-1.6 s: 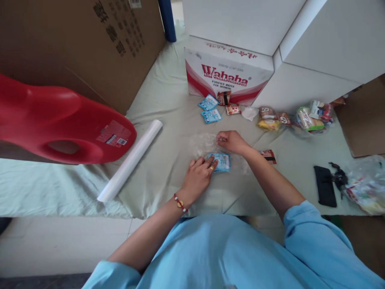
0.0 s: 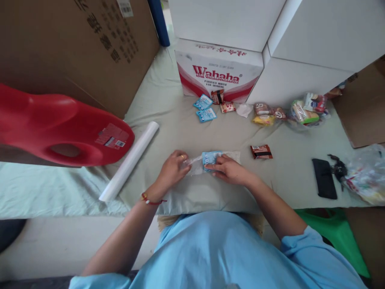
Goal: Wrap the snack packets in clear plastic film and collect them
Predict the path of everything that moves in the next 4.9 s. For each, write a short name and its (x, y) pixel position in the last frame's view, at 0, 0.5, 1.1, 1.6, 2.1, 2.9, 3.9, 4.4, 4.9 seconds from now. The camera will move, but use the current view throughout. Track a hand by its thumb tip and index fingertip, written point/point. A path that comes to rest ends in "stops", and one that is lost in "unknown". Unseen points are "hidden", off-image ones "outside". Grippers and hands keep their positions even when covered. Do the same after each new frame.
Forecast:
blue snack packet: (212, 161) (216, 159) (205, 156) (206, 153) (284, 129) (273, 127) stops
clear plastic film sheet: (212, 162) (221, 160) (205, 156) (206, 153) (284, 129) (273, 127) stops
clear plastic film sheet: (244, 110) (244, 110) (244, 110) (244, 110) (244, 110) (239, 108) (218, 155) (222, 150) (221, 157)
left hand: (191, 165)/(189, 166) (219, 172)/(224, 165) (215, 176)/(216, 179) (188, 160)/(192, 160) (207, 149)/(211, 151) (200, 158)/(200, 161) (217, 156)/(213, 158) (207, 146)/(204, 148) (217, 166)/(214, 148)
right hand: (213, 174)/(204, 168) (229, 164)/(225, 161) (210, 151)/(209, 152) (202, 159)/(203, 156) (291, 122)/(288, 128) (241, 107)/(243, 106) (214, 165)/(214, 166) (235, 155)/(237, 158) (234, 161)/(235, 164)

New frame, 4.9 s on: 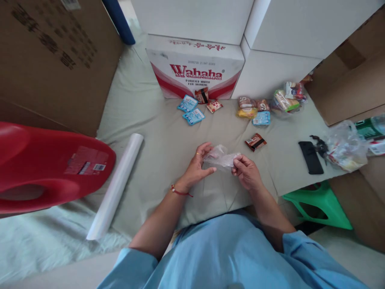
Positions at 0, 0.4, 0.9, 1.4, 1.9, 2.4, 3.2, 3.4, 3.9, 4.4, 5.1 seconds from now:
clear plastic film sheet: (220, 158) (215, 160) (214, 168) (223, 167) (223, 156) (231, 161) (231, 169) (230, 163) (218, 169) (212, 184) (215, 173)
left hand: (218, 168)/(211, 150) (202, 147)/(201, 154) (203, 150)/(211, 158) (220, 169)/(220, 162) (198, 146)/(197, 154) (200, 147)/(198, 154) (210, 157)/(204, 152) (206, 153)/(201, 154) (203, 150)/(200, 153) (177, 140)/(167, 138) (193, 165)/(194, 156)
right hand: (234, 160)/(235, 162) (238, 157)/(238, 161) (228, 159)/(230, 158) (229, 156)/(229, 157) (247, 154)/(248, 155) (260, 164)/(259, 162) (219, 158)/(221, 160) (231, 155)/(232, 159) (227, 160)/(229, 161) (237, 148)/(242, 148) (255, 146)/(253, 134)

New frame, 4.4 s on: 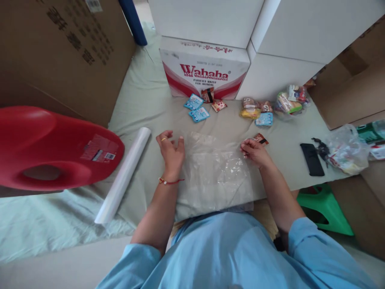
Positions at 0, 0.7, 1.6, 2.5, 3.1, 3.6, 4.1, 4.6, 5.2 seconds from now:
brown snack packet: (260, 140) (261, 139) (272, 137) (272, 137) (272, 137) (268, 145) (274, 148) (271, 150) (225, 153)
brown snack packet: (208, 95) (208, 95) (208, 93) (220, 159) (211, 159) (217, 164) stops
left hand: (183, 135)/(173, 133) (197, 159)/(197, 151) (198, 158)/(199, 147) (198, 158)/(199, 146) (198, 157)/(199, 146) (197, 157)/(199, 147) (216, 173)/(219, 166) (237, 201)/(241, 186) (237, 203)/(241, 189)
right hand: (240, 145)/(244, 146) (257, 145)/(255, 134) (219, 103)/(219, 102) (213, 157)/(212, 157) (209, 168)/(203, 159) (262, 149)/(262, 143) (272, 147)/(280, 145) (268, 161)/(268, 146) (228, 161)/(222, 149)

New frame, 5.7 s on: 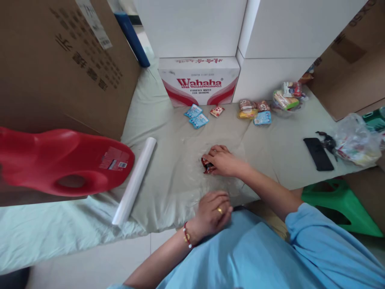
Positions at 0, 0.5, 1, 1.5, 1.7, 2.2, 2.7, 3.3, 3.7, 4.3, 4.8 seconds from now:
clear plastic film sheet: (212, 170) (212, 170) (212, 170) (213, 168) (215, 162) (216, 159) (215, 154) (212, 148) (213, 153) (216, 160) (215, 161)
brown snack packet: (209, 162) (212, 164) (214, 163) (219, 163) (219, 163) (219, 163) (219, 163) (221, 163) (222, 163) (212, 166) (211, 165)
left hand: (228, 205)/(232, 201) (201, 183)/(199, 167) (196, 196)/(201, 188) (188, 200)/(194, 197) (187, 187)/(191, 188) (188, 153)/(187, 152) (221, 180)/(233, 171) (218, 168)/(224, 163) (216, 169)/(224, 164) (205, 173)/(214, 172) (200, 162)/(205, 155)
right hand: (211, 173)/(203, 159) (211, 172)/(207, 159) (213, 173)/(211, 158) (241, 198)/(234, 191) (242, 186)/(240, 189) (238, 156)/(237, 159) (236, 157)/(236, 159) (217, 140)/(215, 129) (212, 141)/(212, 142) (214, 168)/(207, 166) (212, 172)/(204, 173)

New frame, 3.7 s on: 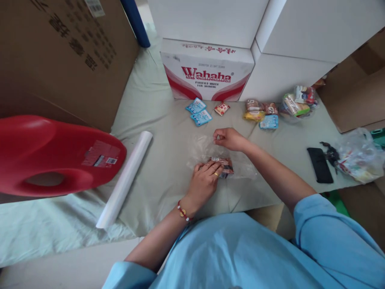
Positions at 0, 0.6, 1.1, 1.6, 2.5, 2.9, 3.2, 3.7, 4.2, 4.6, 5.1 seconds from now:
clear plastic film sheet: (218, 157) (219, 166) (218, 167) (211, 170) (226, 162) (228, 161) (227, 161) (223, 162) (204, 164) (211, 158) (226, 167)
brown snack packet: (223, 165) (213, 167) (211, 167) (214, 166) (217, 161) (215, 161) (214, 160) (214, 161) (203, 163) (211, 158) (226, 166)
left hand: (217, 173)/(226, 168) (205, 177)/(215, 177) (201, 165)/(207, 158) (183, 164)/(184, 158) (214, 167)/(216, 159) (222, 168)/(221, 171) (221, 172)/(224, 168) (216, 175)/(225, 167) (205, 182)/(210, 179) (186, 174)/(191, 173) (227, 167)/(222, 161)
right hand: (215, 142)/(215, 143) (215, 172)/(208, 168) (212, 175)/(204, 176) (214, 184)/(205, 177) (217, 192)/(207, 184) (217, 189)/(213, 188) (226, 176)/(223, 178) (235, 159)/(236, 160) (204, 157)/(205, 155) (216, 166)/(208, 162) (232, 170)/(227, 160)

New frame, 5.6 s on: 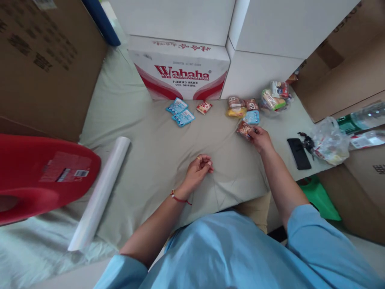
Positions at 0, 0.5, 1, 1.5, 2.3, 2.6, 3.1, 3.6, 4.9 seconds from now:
roll of plastic film: (100, 193) (100, 193) (100, 193) (100, 193) (127, 188) (184, 182) (192, 174) (189, 185) (194, 186)
left hand: (213, 162)/(210, 159) (212, 165)/(212, 162) (196, 163)/(189, 166) (196, 155)/(197, 163) (135, 207)/(128, 216) (187, 208)/(180, 210) (189, 199)/(192, 199) (184, 212)/(190, 208) (189, 213)/(186, 209)
right hand: (247, 128)/(248, 127) (251, 123)/(254, 121) (227, 112)/(226, 116) (260, 137)/(261, 135) (238, 154)/(236, 152) (203, 157)/(197, 156) (187, 159)/(186, 151) (194, 168)/(186, 166) (200, 174)/(196, 168)

